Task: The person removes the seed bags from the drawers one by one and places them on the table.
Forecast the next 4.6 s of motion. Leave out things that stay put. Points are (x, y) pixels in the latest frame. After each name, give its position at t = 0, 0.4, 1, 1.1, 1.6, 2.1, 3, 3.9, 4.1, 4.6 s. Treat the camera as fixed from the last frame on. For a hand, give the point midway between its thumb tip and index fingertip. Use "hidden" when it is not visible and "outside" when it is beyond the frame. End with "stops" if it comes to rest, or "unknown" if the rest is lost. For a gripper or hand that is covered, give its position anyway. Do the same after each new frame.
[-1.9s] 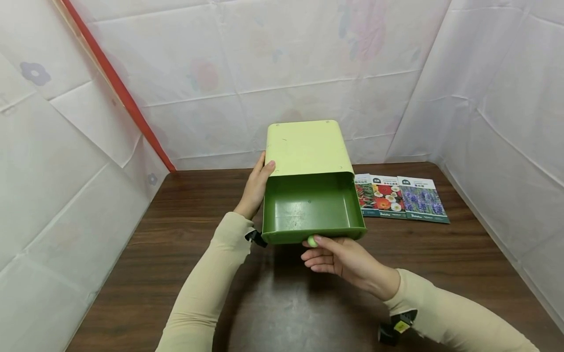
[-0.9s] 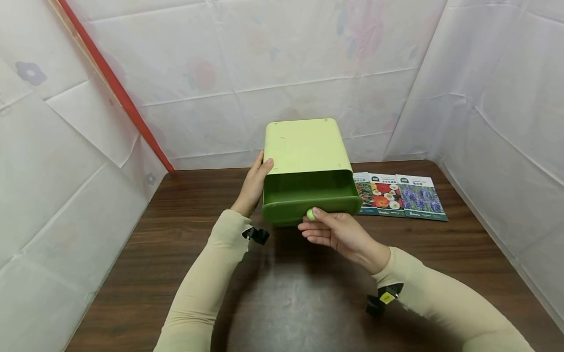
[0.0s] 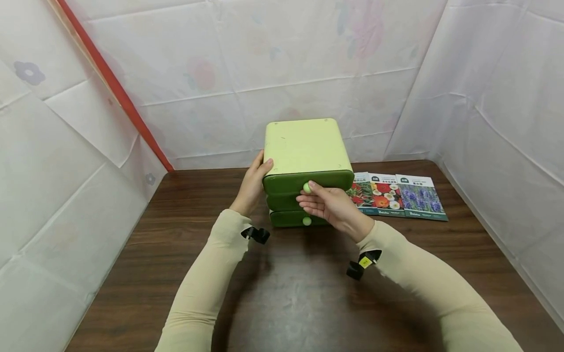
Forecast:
green plastic drawer with round knob: (289, 203) (289, 203) (289, 203) (289, 203) (289, 203) (302, 201) (307, 212) (316, 247) (338, 235) (339, 235)
right hand: (297, 188) (297, 186) (301, 196) (301, 199) (297, 208) (296, 205) (297, 217) (302, 255) (301, 263) (302, 267)

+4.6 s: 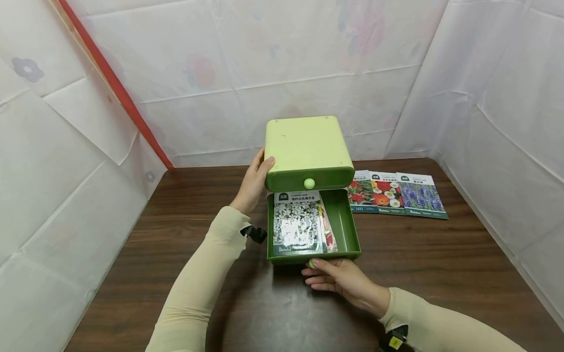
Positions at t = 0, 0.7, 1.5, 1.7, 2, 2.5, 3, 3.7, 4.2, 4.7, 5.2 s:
green plastic drawer with round knob: (341, 234) (329, 253) stops
right hand: (302, 266) (308, 273) (310, 207) (304, 211) (300, 215) (297, 219) (295, 212) (306, 198) (310, 197) (303, 211) (309, 218)

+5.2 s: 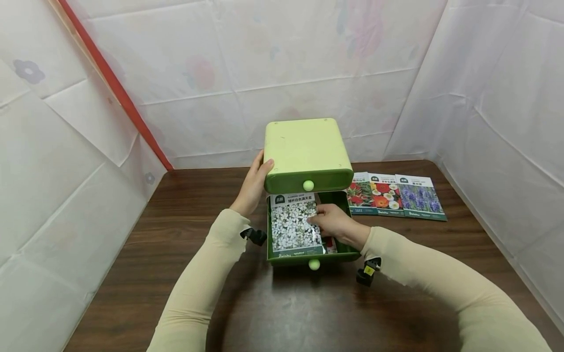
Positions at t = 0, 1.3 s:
white flower seed packet: (295, 225) (314, 235)
right hand: (308, 219) (328, 225)

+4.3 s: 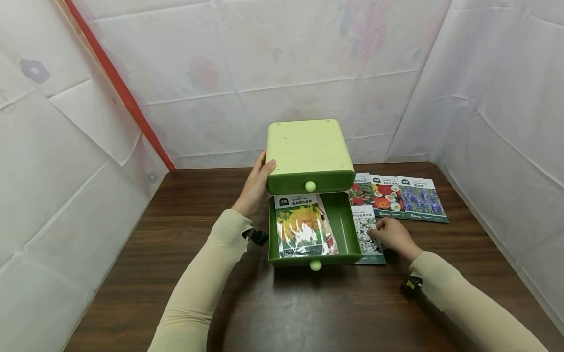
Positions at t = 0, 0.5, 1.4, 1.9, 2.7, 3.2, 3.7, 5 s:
white flower seed packet: (368, 235) (368, 237) (365, 217) stops
right hand: (369, 234) (370, 235) (344, 205) (308, 218) (300, 225) (299, 220) (306, 205) (306, 224)

